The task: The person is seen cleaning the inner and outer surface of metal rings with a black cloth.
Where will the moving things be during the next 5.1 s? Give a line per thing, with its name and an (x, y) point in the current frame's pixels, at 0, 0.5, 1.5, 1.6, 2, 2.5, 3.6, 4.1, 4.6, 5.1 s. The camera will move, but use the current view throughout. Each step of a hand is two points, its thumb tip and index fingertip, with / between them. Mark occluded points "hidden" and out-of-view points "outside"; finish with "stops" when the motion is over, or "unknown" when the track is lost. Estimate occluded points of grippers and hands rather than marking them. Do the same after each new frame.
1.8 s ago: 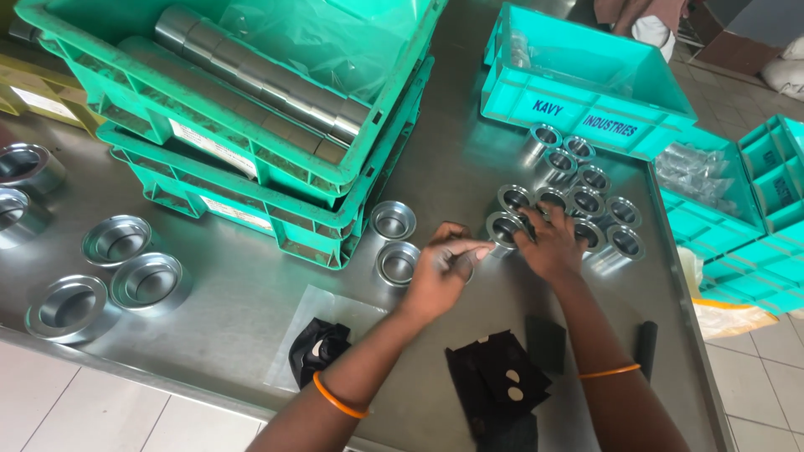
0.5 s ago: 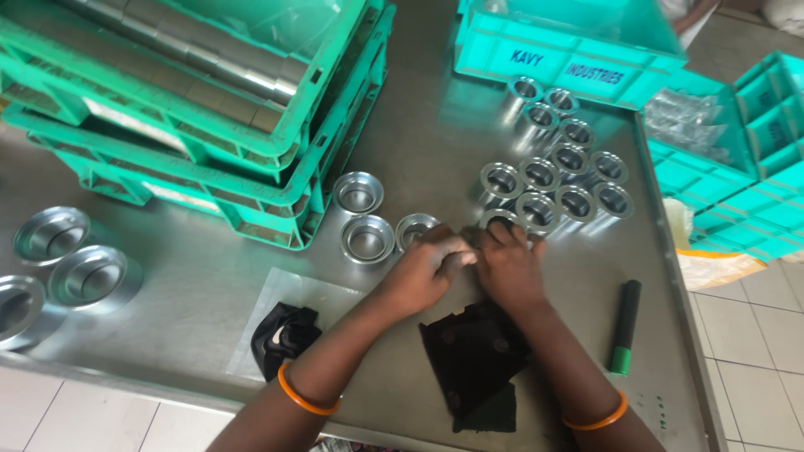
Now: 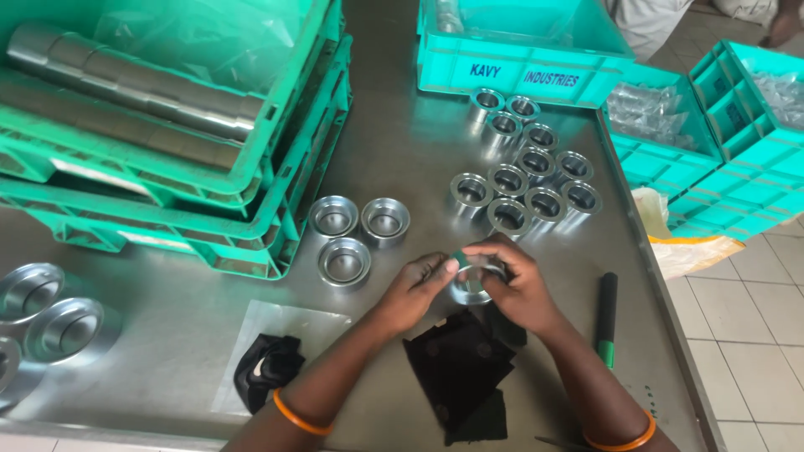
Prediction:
shiny metal ring: (475, 279) (485, 259) (483, 251) (481, 249) (486, 251) (469, 258) (487, 331) (491, 323) (489, 315) (487, 314)
dark green scouring pad: (505, 328) hidden hidden hidden hidden (498, 302) (474, 293) (477, 295) (495, 281) hidden
left hand: (453, 266)/(460, 280) (483, 301)/(477, 286) (484, 302)/(478, 277) (482, 300)/(478, 277) (491, 310)/(485, 280) (488, 313)/(483, 280) (491, 376)/(492, 357) (492, 364)/(501, 342) (497, 363)/(495, 322) (479, 363)/(488, 343)
right hand: (484, 277)/(470, 247) (465, 281)/(453, 258) (475, 283)/(463, 263) (479, 277)/(465, 252) (475, 276)/(474, 239) (480, 281)/(463, 253) (477, 271)/(444, 283) (468, 270)/(444, 276) (489, 240)/(457, 254) (417, 317)/(408, 293)

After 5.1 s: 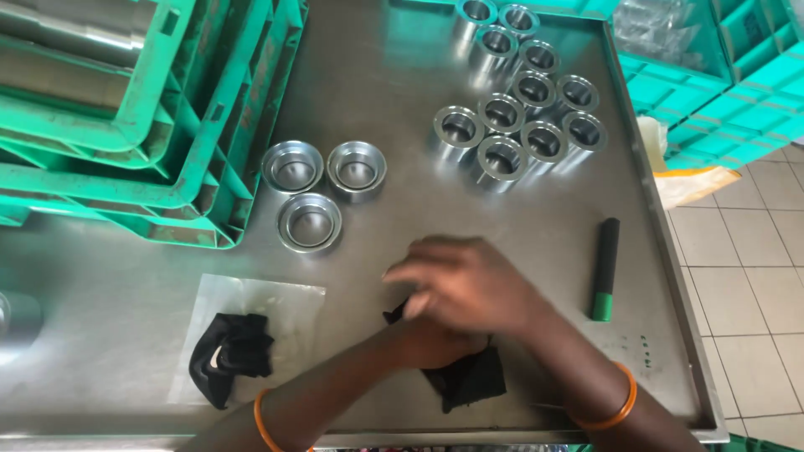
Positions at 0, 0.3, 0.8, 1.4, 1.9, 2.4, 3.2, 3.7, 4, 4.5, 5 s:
shiny metal ring: (486, 308) (486, 306) (487, 304) (494, 306) (500, 307) (500, 299) (486, 258) (483, 249) (473, 247) (431, 229) (425, 270)
dark green scouring pad: hidden hidden hidden hidden (497, 253) hidden hidden (522, 247) stops
left hand: (475, 342)/(485, 320) (481, 342)/(495, 302) (482, 341)/(501, 299) (488, 344)/(495, 310) (499, 350)/(507, 303) (491, 335)/(501, 297) (490, 297)/(490, 271) (489, 296)/(485, 267) (481, 290)/(475, 268) (379, 203)/(435, 204) (411, 229)/(421, 211)
right hand: (405, 315)/(393, 278) (475, 222)/(436, 232) (463, 237)/(436, 235) (417, 302)/(403, 259) (501, 203)/(457, 223) (475, 229)/(458, 223) (490, 241)/(484, 203) (466, 261)/(457, 226) (466, 255)/(453, 224) (449, 262)/(450, 210) (414, 334)/(405, 283)

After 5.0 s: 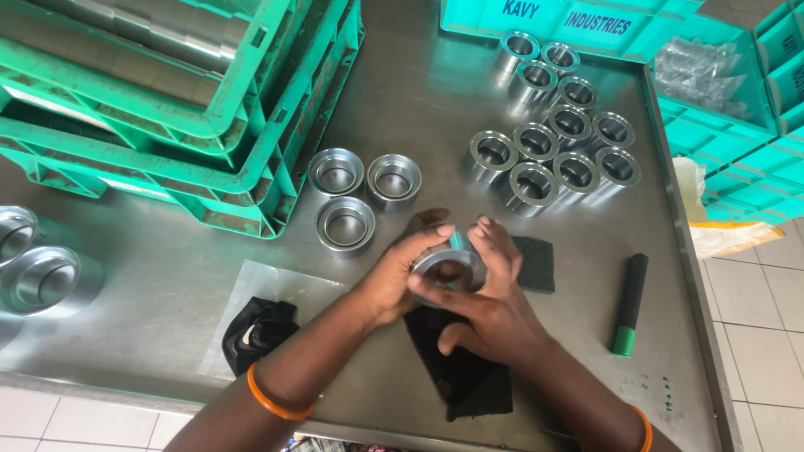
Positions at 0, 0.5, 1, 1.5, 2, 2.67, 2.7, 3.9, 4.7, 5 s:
shiny metal ring: (448, 269) (409, 219) (398, 207) stops
shiny metal ring: (531, 188) (526, 207) (503, 256) (505, 248) (499, 279) hidden hidden (499, 319) (502, 314) (506, 312)
dark green scouring pad: (531, 264) hidden hidden hidden hidden hidden hidden (491, 269) (499, 263) hidden
left hand: (440, 228)/(449, 215) (435, 239)/(436, 211) (496, 295)/(494, 278) (502, 296)/(501, 272) (511, 323)/(512, 291) (514, 346)/(507, 325) (514, 347)/(507, 326) (505, 356)/(511, 320) (500, 346)/(505, 308) (497, 336)/(508, 312)
right hand: (433, 323)/(429, 276) (505, 240)/(485, 214) (490, 255)/(483, 221) (493, 258)/(493, 214) (496, 255)/(491, 231) (460, 287)/(433, 267) (442, 299)/(423, 272) (491, 227)/(455, 238) (501, 231)/(464, 246) (444, 310)/(438, 278)

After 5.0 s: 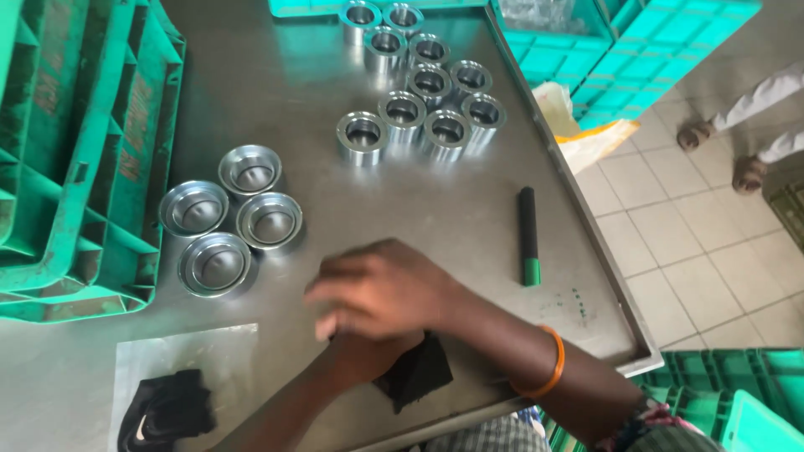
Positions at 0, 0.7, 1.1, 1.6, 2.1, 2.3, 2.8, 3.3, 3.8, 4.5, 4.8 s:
shiny metal ring: (401, 310) (404, 304) (369, 266) (369, 266) (371, 265) (368, 268) (391, 309) (411, 321) (407, 319) (401, 316) (399, 316)
dark green scouring pad: hidden hidden hidden hidden hidden (407, 251) hidden hidden hidden (365, 274) (368, 274)
left hand: (409, 328)/(412, 301) (414, 330)/(410, 303) (381, 307)/(376, 285) (374, 313)/(370, 281) (379, 316)/(367, 286) (379, 317)/(368, 273) (409, 353)/(405, 316) (438, 357)/(419, 312) (427, 338)/(425, 303) (414, 346)/(410, 311) (407, 344)/(412, 312)
right hand: (325, 343)/(314, 304) (356, 235)/(343, 247) (375, 220)/(367, 208) (389, 244)/(358, 211) (360, 276)/(341, 241) (364, 270)/(348, 237) (371, 230)/(375, 214) (332, 280)/(319, 287) (298, 311)/(302, 296) (355, 234)/(327, 252) (303, 336)/(295, 292)

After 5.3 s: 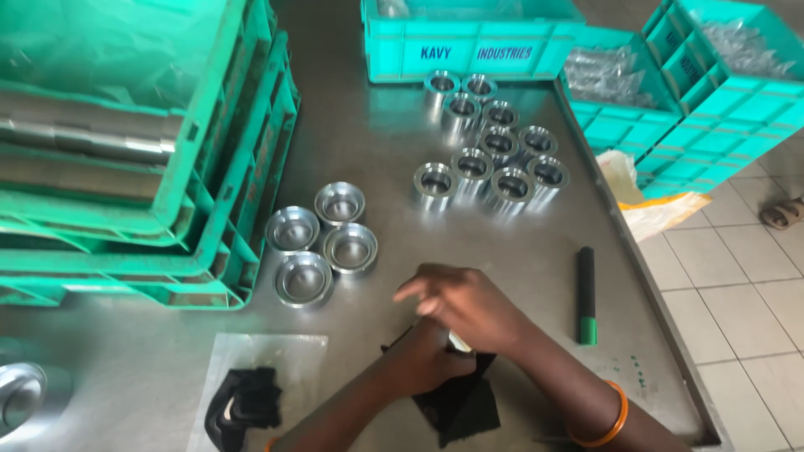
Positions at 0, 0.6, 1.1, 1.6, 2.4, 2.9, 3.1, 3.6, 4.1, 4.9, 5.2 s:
shiny metal ring: (460, 342) (469, 335) (462, 328) (447, 283) (440, 279) (395, 282) (407, 297) (382, 299) (351, 284) stops
shiny metal ring: (511, 191) (511, 191) (511, 191) (511, 191) (511, 191) (511, 191) (511, 191) (501, 191) (452, 261) (452, 272) (449, 276)
dark green scouring pad: (452, 293) (458, 292) hidden hidden hidden (476, 287) stops
left hand: (468, 365)/(474, 342) (469, 369)/(476, 331) (479, 362)/(470, 324) (455, 326)/(451, 298) (448, 311)/(445, 291) (343, 254)/(406, 245) (372, 253)/(427, 260) (406, 321)/(404, 276) (414, 274)/(404, 243) (459, 318)/(454, 294) (458, 321)/(451, 296)
right hand: (412, 318)/(401, 301) (457, 257)/(417, 273) (435, 268)/(432, 271) (442, 292)/(426, 264) (449, 278)/(431, 243) (429, 315)/(420, 287) (427, 317)/(416, 279) (476, 228)/(491, 190) (461, 259)/(457, 229) (443, 289)/(435, 258) (440, 293)/(431, 260)

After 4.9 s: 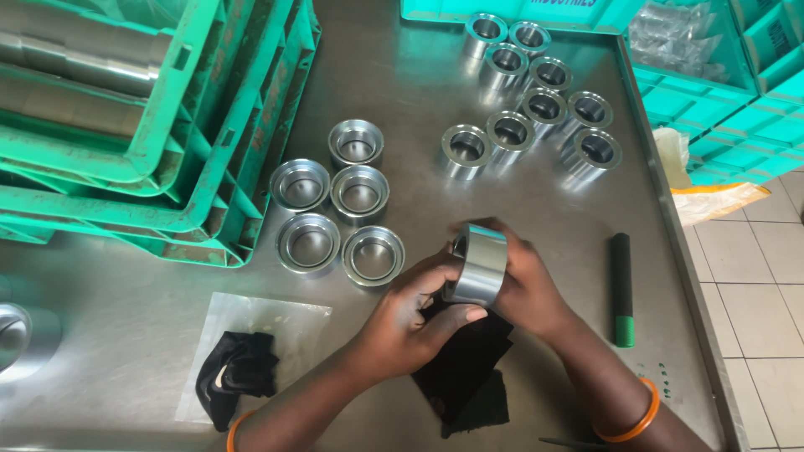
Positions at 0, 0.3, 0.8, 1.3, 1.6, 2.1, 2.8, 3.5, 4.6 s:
shiny metal ring: (480, 265) (475, 269) (473, 276) (414, 247) (403, 263) (419, 296) (388, 219) (395, 208) (395, 208)
shiny metal ring: (465, 151) (465, 151) (465, 151) (465, 151) (465, 151) (465, 151) (492, 246) (487, 281) (489, 285)
left hand: (479, 316)/(475, 285) (477, 320)/(472, 289) (477, 325)/(470, 284) (369, 223)/(418, 231) (354, 217)/(417, 204) (427, 280)/(418, 200) (409, 247)/(422, 193) (489, 327)/(480, 296) (487, 322)/(484, 294)
right hand: (462, 273)/(457, 236) (458, 278)/(453, 239) (462, 276)/(451, 241) (452, 265)/(440, 227) (423, 313)/(415, 296) (487, 304)/(471, 330) (472, 256)/(461, 234) (471, 280)/(454, 245) (486, 266)/(476, 228)

